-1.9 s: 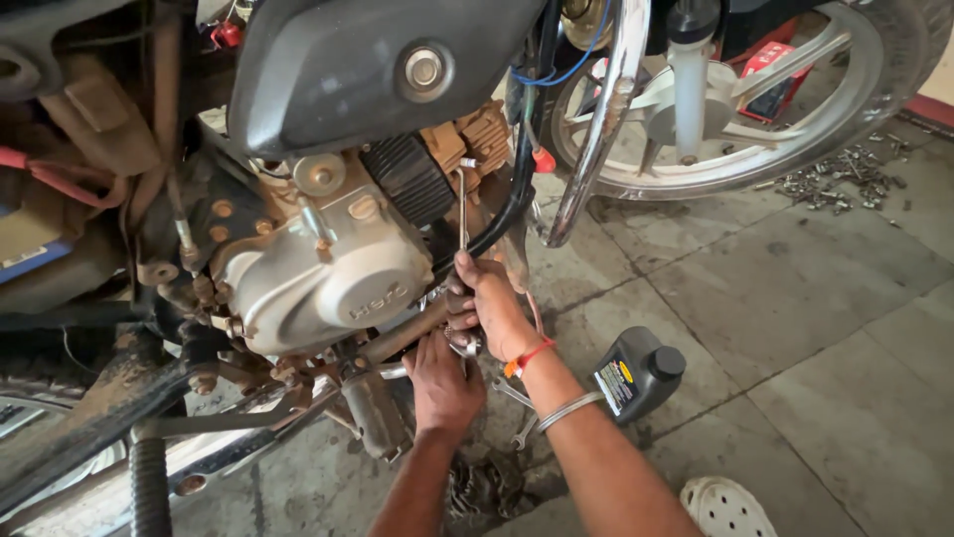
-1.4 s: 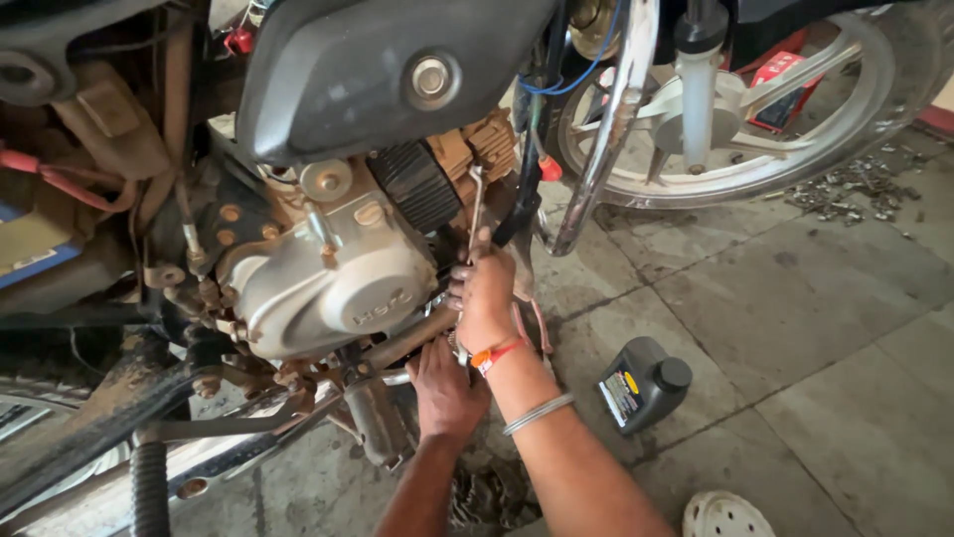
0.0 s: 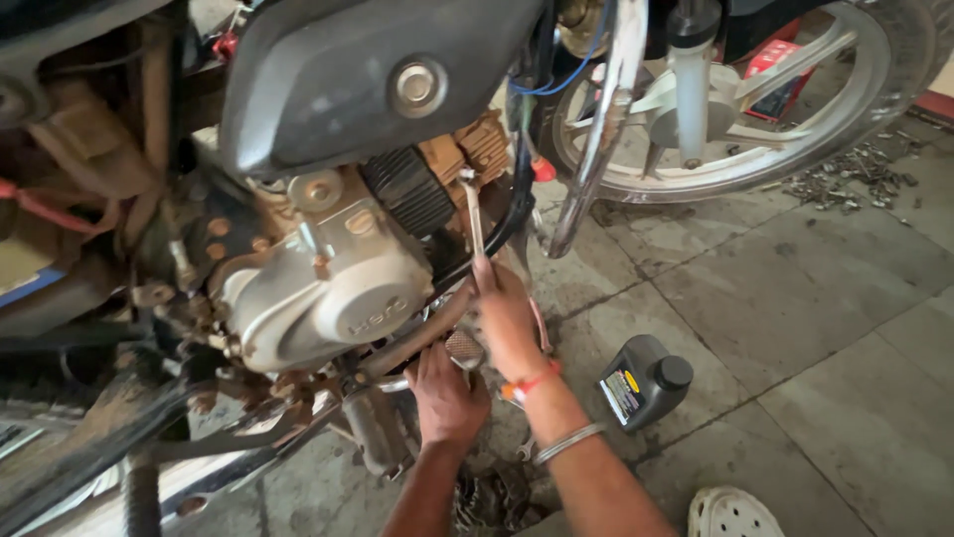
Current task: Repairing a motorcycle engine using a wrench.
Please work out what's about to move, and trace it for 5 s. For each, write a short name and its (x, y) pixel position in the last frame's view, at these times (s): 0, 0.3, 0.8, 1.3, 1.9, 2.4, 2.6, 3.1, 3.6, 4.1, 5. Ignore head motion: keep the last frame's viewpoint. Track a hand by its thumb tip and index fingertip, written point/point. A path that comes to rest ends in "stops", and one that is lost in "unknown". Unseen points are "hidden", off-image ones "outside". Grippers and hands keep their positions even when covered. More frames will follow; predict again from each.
long silver ring spanner: (483, 270) (489, 268) (444, 262) (441, 264) (462, 271) (462, 269) (459, 270) (444, 267) (423, 231) (434, 231) (440, 263)
left hand: (477, 381)/(438, 340) (476, 382)/(444, 347) (490, 383)/(462, 368) (468, 383)/(452, 368) (478, 378)/(455, 350) (496, 376)/(450, 349) (490, 380)/(445, 346) (484, 376)/(457, 350) (484, 369)/(446, 341) (478, 368)/(439, 340) (476, 375)/(449, 347)
right hand: (482, 250)/(473, 286) (494, 260)/(488, 300) (453, 238)/(440, 272) (443, 234)/(434, 264) (459, 257)/(454, 291) (467, 250)/(455, 279) (470, 248)/(457, 279) (458, 242)/(447, 265) (438, 194)/(439, 204) (448, 185)/(456, 202) (455, 224)/(442, 249)

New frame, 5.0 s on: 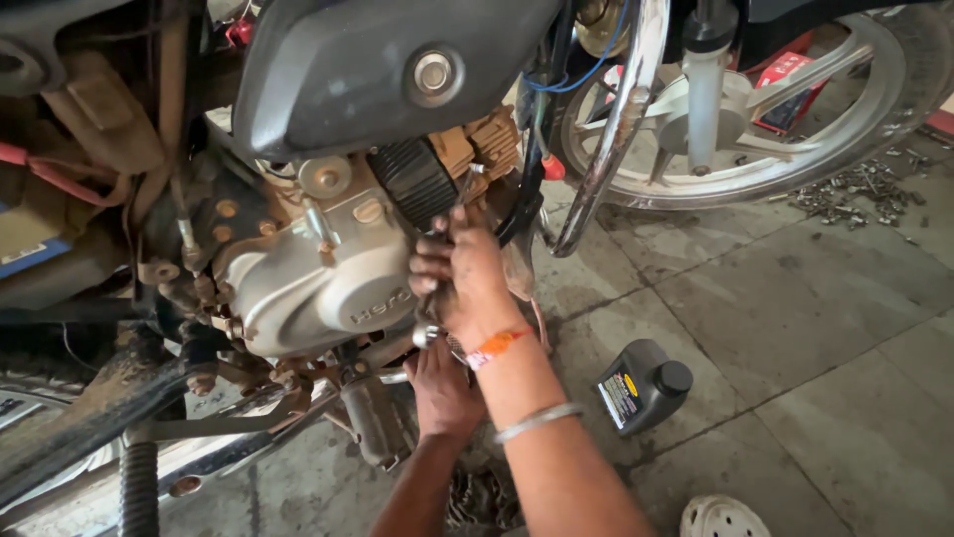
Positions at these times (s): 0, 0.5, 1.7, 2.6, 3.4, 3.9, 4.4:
long silver ring spanner: (446, 251) (460, 258) (424, 236) (472, 257) (432, 224) (460, 264) (478, 265)
right hand: (463, 211)/(448, 236) (469, 212)/(459, 248) (439, 186)/(443, 208) (471, 226)/(466, 262) (447, 181)/(453, 203) (469, 232)/(463, 251) (475, 233)/(471, 261)

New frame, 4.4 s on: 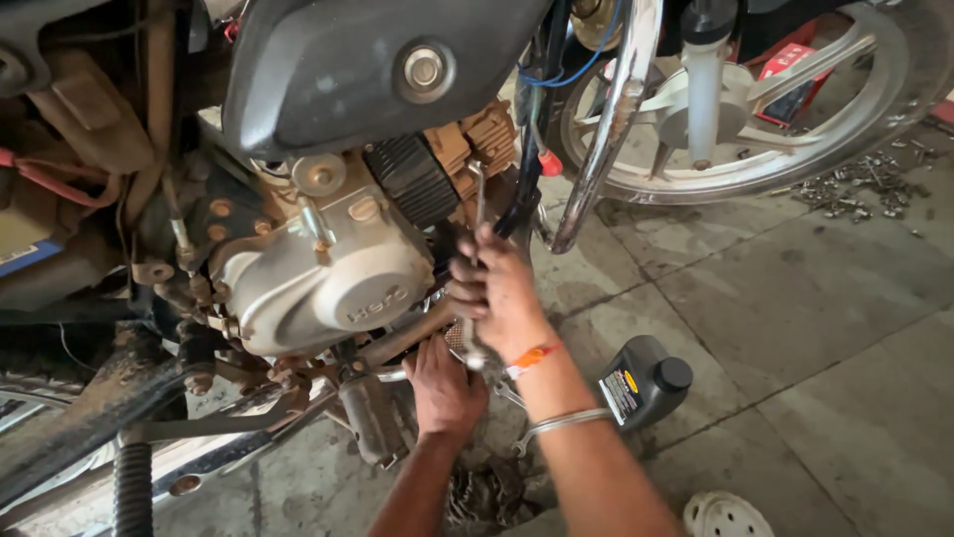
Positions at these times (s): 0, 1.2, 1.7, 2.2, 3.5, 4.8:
long silver ring spanner: (477, 261) (475, 261) (417, 221) (464, 263) stops
right hand: (474, 229)/(471, 257) (476, 229)/(466, 261) (449, 163)/(441, 199) (464, 226)/(461, 250) (471, 227)/(464, 265) (466, 228)/(461, 267)

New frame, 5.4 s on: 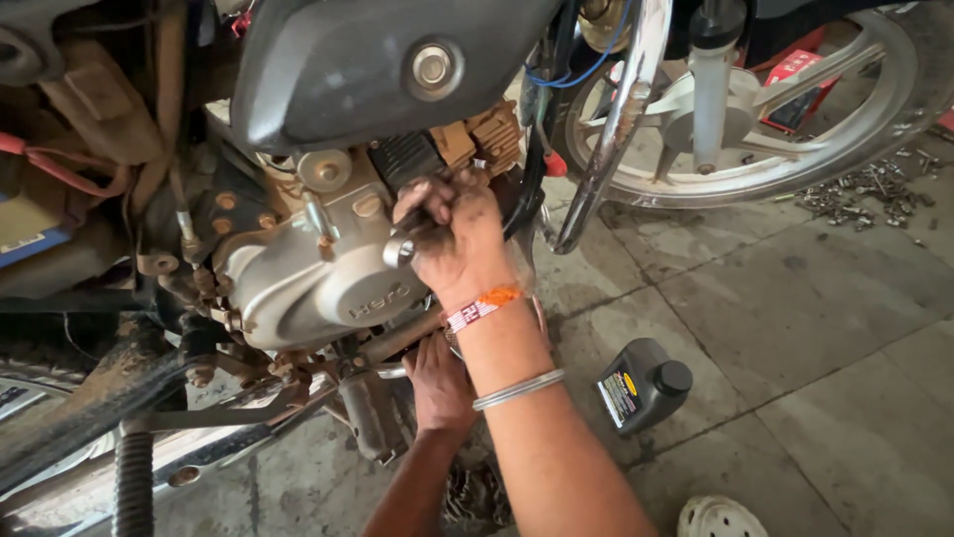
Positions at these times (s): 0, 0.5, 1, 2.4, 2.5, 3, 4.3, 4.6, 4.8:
long silver ring spanner: (432, 213) (484, 252) (435, 236) (451, 228) (461, 256) (484, 256) (466, 255) (449, 223) (484, 252)
left hand: (474, 362)/(444, 329) (471, 365)/(439, 327) (486, 361)/(453, 326) (471, 362)/(446, 328) (470, 364)/(449, 330) (470, 364)/(446, 332) (486, 363)/(467, 350) (477, 362)/(449, 324) (477, 363)/(448, 327)
right hand: (457, 163)/(459, 189) (484, 224)/(480, 259) (452, 200)/(444, 215) (473, 178)/(477, 187) (473, 191)/(468, 200) (495, 197)/(482, 228) (496, 204)/(478, 228) (475, 185)/(479, 185) (486, 198)/(474, 203)

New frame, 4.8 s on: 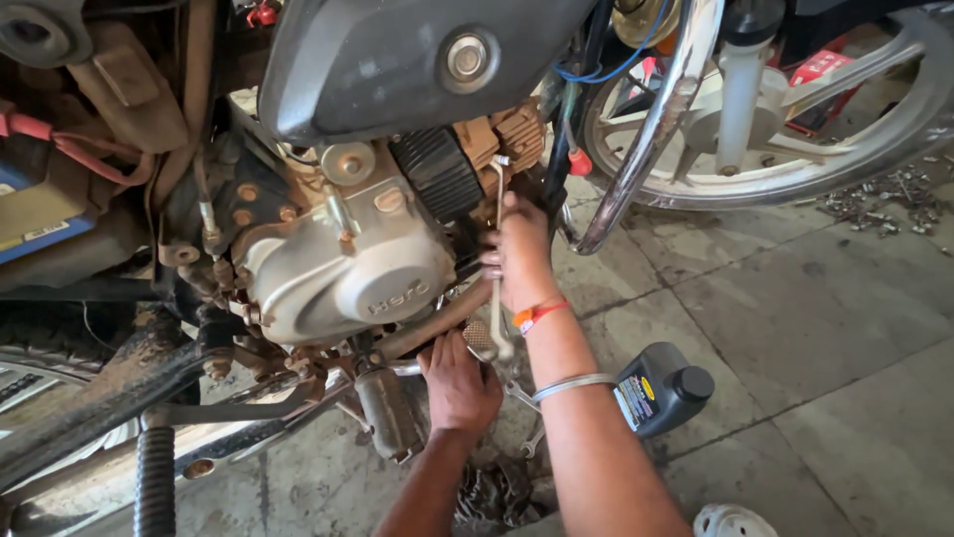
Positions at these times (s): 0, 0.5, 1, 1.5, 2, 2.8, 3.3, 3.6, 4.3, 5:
long silver ring spanner: (499, 257) (460, 236) (518, 249) (486, 261) (460, 244) (453, 235) (516, 264) (464, 253) (507, 261) (528, 311)
right hand: (503, 202)/(492, 206) (485, 187)/(484, 194) (523, 188)/(509, 214) (501, 192)/(491, 201) (491, 190)/(483, 196) (485, 189)/(482, 193) (523, 192)/(508, 214) (490, 201)/(484, 194) (511, 194)/(499, 223) (539, 254)/(517, 287)

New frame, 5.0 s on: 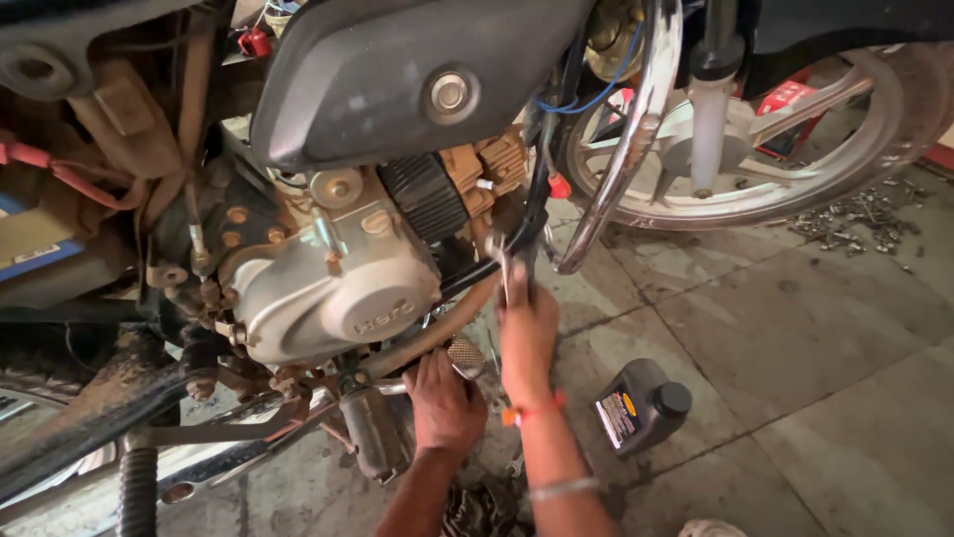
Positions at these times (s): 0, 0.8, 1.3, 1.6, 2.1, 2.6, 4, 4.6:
long silver ring spanner: (511, 321) (538, 471) stops
right hand: (522, 269)/(502, 300) (489, 231)/(501, 244) (486, 159)/(498, 165) (495, 171)/(498, 181) (488, 171)/(483, 180) (486, 173)/(483, 185) (488, 171)/(487, 190) (485, 179)/(485, 180)

